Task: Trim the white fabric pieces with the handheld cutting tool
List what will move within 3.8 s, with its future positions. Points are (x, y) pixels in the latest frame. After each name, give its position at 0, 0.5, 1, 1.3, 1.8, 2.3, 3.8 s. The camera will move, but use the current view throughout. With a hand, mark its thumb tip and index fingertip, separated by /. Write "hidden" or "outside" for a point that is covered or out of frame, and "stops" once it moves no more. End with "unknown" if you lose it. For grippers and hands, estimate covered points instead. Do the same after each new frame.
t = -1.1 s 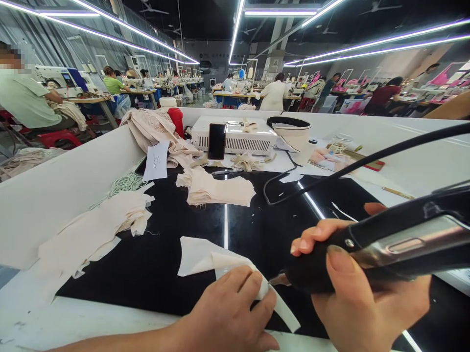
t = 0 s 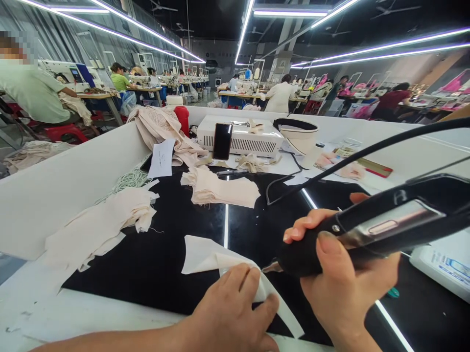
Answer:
black handheld cutting tool: (371, 230) (355, 222) (364, 227) (426, 247) (437, 261) (425, 265) (409, 271)
white fabric piece: (234, 262) (230, 256) (235, 273) (247, 290) (252, 264) (248, 259) (249, 260)
left hand: (285, 349)/(271, 293) (239, 282)/(261, 285) (228, 264)/(244, 269) (237, 263)/(239, 275) (267, 299)/(271, 304) (268, 295)/(272, 297) (255, 285)/(267, 286)
right hand: (312, 221)/(353, 199) (307, 217)/(329, 218) (315, 220)/(339, 219) (348, 239)/(383, 213) (367, 253)/(398, 221) (342, 249)/(386, 222) (339, 257)/(380, 226)

